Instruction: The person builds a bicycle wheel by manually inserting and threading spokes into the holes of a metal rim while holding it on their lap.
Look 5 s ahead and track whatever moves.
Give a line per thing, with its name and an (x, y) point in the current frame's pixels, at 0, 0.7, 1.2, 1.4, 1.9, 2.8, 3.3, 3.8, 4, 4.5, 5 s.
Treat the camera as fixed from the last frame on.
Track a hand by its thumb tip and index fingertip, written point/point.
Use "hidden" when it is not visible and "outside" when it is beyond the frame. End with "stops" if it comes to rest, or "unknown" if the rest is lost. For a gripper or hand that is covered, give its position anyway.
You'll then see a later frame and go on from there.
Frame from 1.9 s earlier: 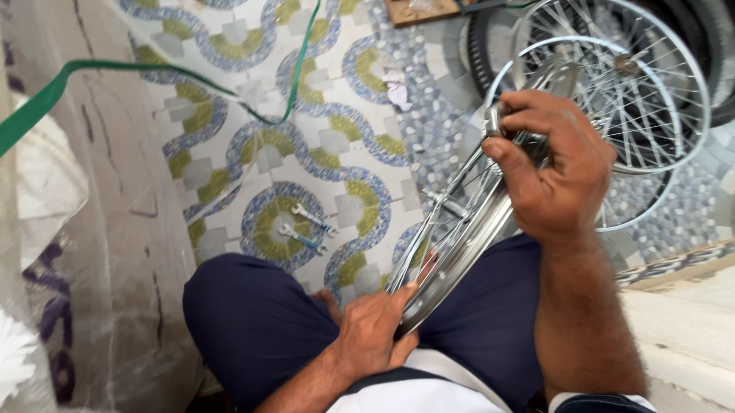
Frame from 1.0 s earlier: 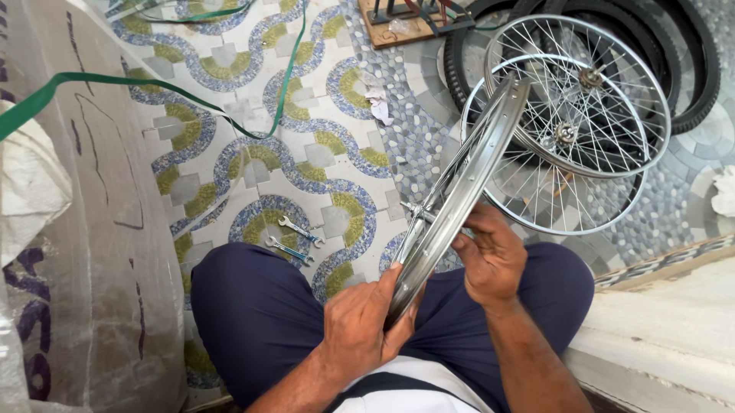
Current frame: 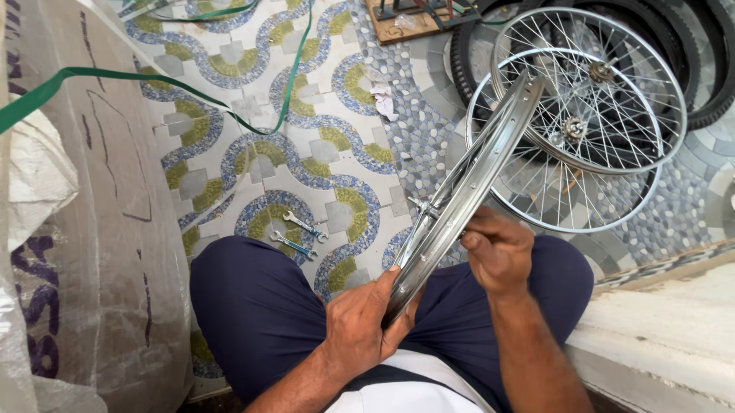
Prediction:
left hand: (407, 303)/(392, 263) (409, 302)/(401, 262) (414, 300)/(399, 262) (409, 301)/(393, 263) (408, 299)/(394, 264) (417, 279)/(403, 227) (424, 282)/(409, 234) (424, 283)/(410, 231) (417, 280)/(399, 234) (400, 314)/(373, 269) (413, 287)/(393, 239)
right hand: (477, 239)/(472, 218) (479, 238)/(442, 214) (419, 222)/(422, 195) (432, 212)/(436, 193) (427, 221)/(455, 209) (459, 200)/(437, 191) (429, 199)/(451, 198) (423, 211)/(450, 194) (437, 233)/(419, 198) (443, 224)/(444, 204) (442, 238)/(445, 219)

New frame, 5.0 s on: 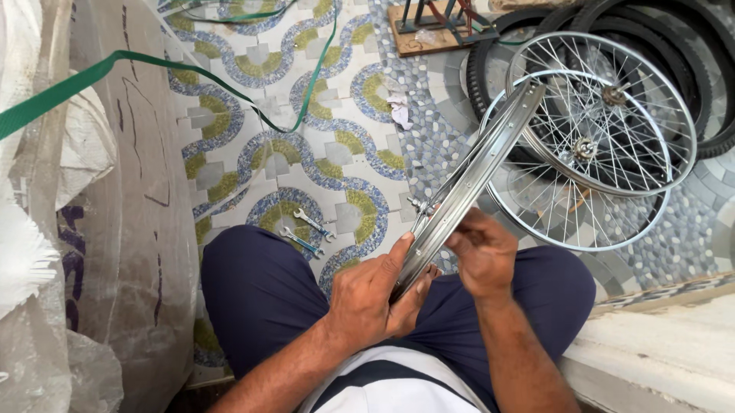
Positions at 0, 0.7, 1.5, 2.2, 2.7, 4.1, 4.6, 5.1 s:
left hand: (419, 279)/(404, 230) (420, 286)/(404, 234) (425, 283)/(402, 250) stops
right hand: (449, 237)/(453, 218) (458, 239)/(454, 213) (426, 223)/(426, 204) (463, 232)/(448, 198) (412, 232)/(415, 207) (432, 233)/(429, 212) (450, 252)/(428, 210) (432, 232)/(459, 221)

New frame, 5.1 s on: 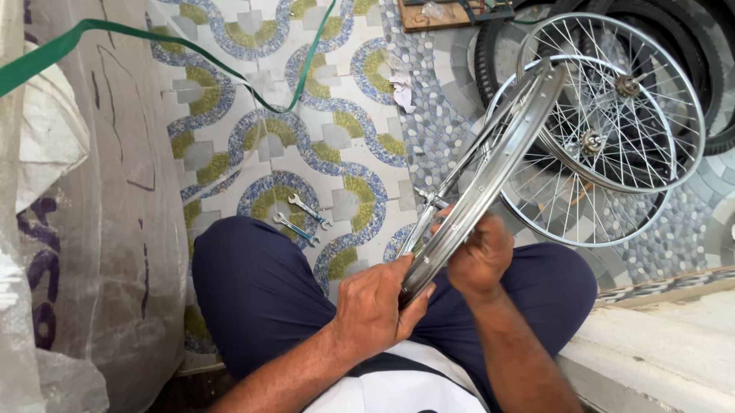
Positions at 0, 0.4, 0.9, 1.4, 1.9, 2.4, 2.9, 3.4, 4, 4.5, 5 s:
small metal spoke key: hidden hidden hidden hidden hidden hidden hidden hidden hidden (485, 208) (486, 223)
left hand: (430, 291)/(409, 257) (430, 290)/(410, 259) (431, 291)/(412, 262) (431, 290)/(414, 259) (431, 291)/(413, 261) (433, 290)/(413, 259) (434, 291)/(417, 260) (434, 291)/(417, 260) (437, 291)/(420, 258) (401, 301)/(390, 251) (455, 273)/(437, 214)
right hand: (436, 230)/(465, 220) (452, 250)/(438, 210) (461, 231)/(461, 214) (429, 228)/(463, 213) (464, 237)/(449, 208) (449, 229)/(461, 213) (444, 226)/(452, 204) (478, 232)/(459, 209) (455, 233)/(469, 217) (481, 216)/(489, 202) (486, 232)/(496, 214)

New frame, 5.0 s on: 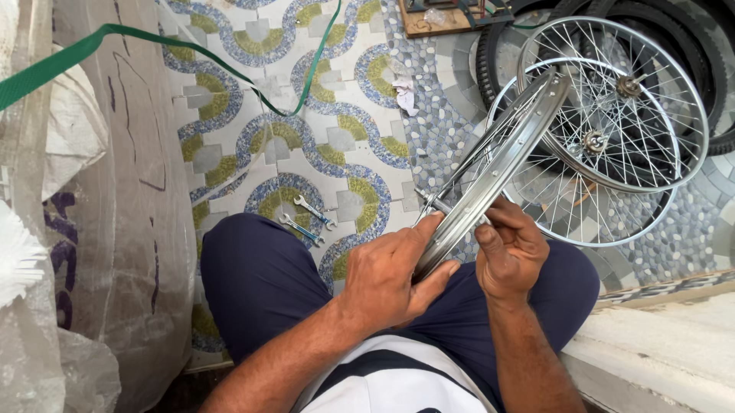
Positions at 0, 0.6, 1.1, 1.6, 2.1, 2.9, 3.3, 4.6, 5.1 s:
silver spoked bicycle wheel: (485, 181) (461, 183) (476, 184) (481, 184) (480, 185) (483, 181) (481, 180) (485, 181) (496, 183)
small metal spoke key: (485, 220) (468, 227) hidden hidden hidden hidden hidden hidden hidden
left hand: (454, 268)/(434, 211) (412, 278)/(396, 225) (446, 275)/(422, 215) (456, 286)/(417, 221) (460, 283)/(424, 236) (456, 293)/(420, 259) (459, 282)/(420, 241) (456, 274)/(419, 242) (470, 286)/(431, 247)
right hand: (485, 229)/(494, 211) (470, 240)/(479, 219) (457, 226)/(439, 206) (426, 222)/(457, 235) (463, 236)/(445, 208) (466, 253)/(429, 222) (435, 230)/(458, 218) (435, 242)/(437, 218) (451, 232)/(463, 211)

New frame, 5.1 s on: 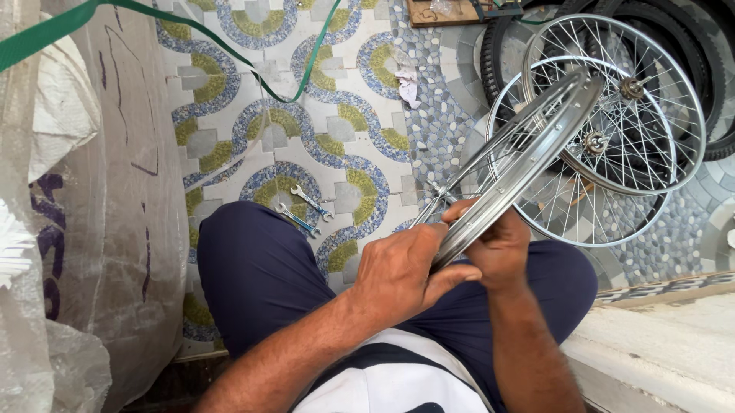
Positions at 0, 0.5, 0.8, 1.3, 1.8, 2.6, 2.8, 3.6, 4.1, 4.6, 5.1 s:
silver spoked bicycle wheel: (508, 178) (472, 180) (477, 186) (467, 182) (481, 179) (488, 182) (491, 180) (492, 183) (486, 184) (488, 182) (477, 185)
small metal spoke key: hidden (505, 189) (471, 228) (453, 230) hidden hidden hidden hidden hidden hidden hidden
left hand: (477, 282)/(438, 241) (410, 275)/(399, 230) (451, 264)/(433, 200) (425, 272)/(410, 216) (447, 280)/(422, 221) (453, 290)/(418, 252) (454, 287)/(419, 247) (454, 290)/(419, 250) (452, 292)/(415, 253) (450, 285)/(415, 248) (470, 253)/(439, 170)
right hand: (457, 225)/(470, 205) (506, 203)/(511, 187) (475, 240)/(482, 220) (450, 243)/(456, 221) (434, 242)/(441, 197) (436, 244)/(436, 210) (446, 217)/(451, 201) (461, 255)/(450, 214) (440, 247)/(460, 202) (439, 229)/(445, 214) (453, 249)/(451, 232)

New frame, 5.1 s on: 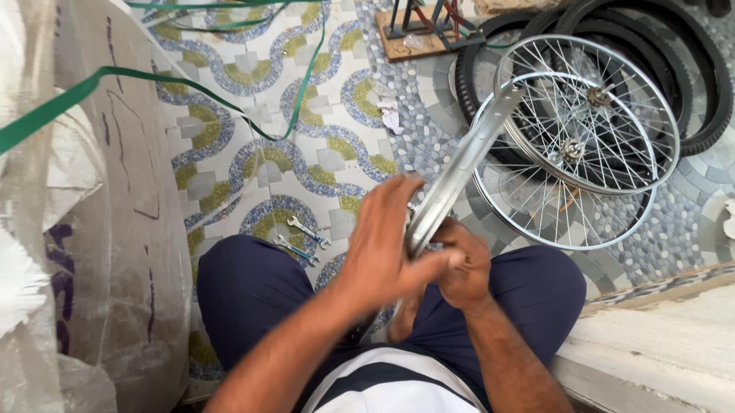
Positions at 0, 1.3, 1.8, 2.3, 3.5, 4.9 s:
left hand: (445, 260)/(406, 188) (415, 285)/(401, 227) (412, 289)/(401, 230) (419, 292)/(407, 230) (414, 294)/(402, 234) (393, 312)/(403, 273)
right hand: (435, 260)/(431, 244) (413, 221)/(418, 201) (435, 213)/(426, 197) (413, 214)/(449, 218) (423, 238)/(417, 210) (441, 237)/(440, 219)

